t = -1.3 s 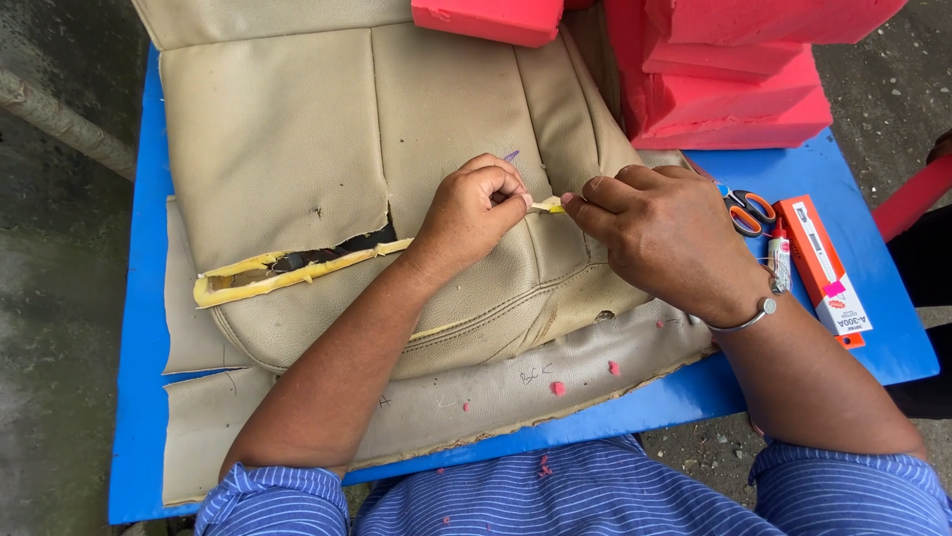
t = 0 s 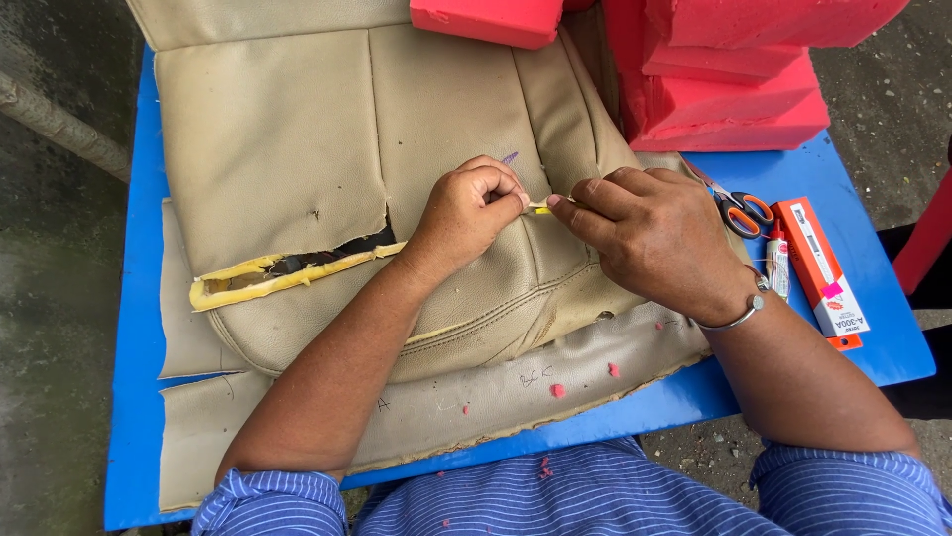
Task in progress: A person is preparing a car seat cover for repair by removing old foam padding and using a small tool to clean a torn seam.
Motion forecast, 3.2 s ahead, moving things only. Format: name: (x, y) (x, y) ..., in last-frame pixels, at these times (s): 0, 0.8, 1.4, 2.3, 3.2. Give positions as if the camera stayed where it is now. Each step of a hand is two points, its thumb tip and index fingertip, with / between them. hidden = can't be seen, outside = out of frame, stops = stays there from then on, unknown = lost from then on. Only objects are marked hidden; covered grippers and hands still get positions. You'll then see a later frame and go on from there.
small yellow-handled seam tool: (543, 210) (573, 205) (607, 185) (578, 202) (576, 201)
left hand: (523, 197)/(519, 204) (521, 203)/(518, 205) (556, 217)/(548, 207) (554, 194)/(545, 202) (546, 193)/(545, 197)
right hand: (594, 200)/(554, 202) (622, 204)/(582, 199) (662, 179)/(616, 170) (633, 214)/(589, 195) (626, 208)/(595, 203)

